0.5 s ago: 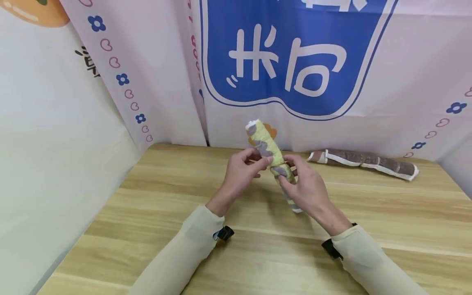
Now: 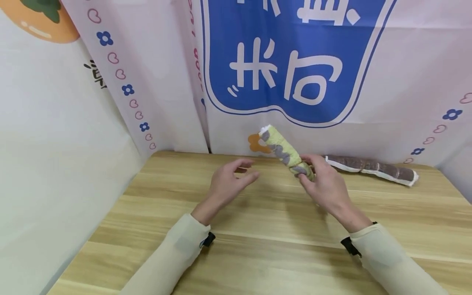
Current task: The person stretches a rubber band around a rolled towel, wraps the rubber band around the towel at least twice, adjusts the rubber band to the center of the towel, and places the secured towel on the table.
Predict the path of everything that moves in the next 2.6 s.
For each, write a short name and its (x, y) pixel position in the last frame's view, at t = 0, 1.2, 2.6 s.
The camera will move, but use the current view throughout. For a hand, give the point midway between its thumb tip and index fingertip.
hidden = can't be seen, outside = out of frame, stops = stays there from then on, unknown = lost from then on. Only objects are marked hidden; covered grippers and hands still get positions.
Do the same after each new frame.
yellow and gray rolled towel: (296, 164) (354, 169) (359, 181)
left hand: (251, 168) (220, 158) unknown
right hand: (294, 165) (349, 168) (356, 180)

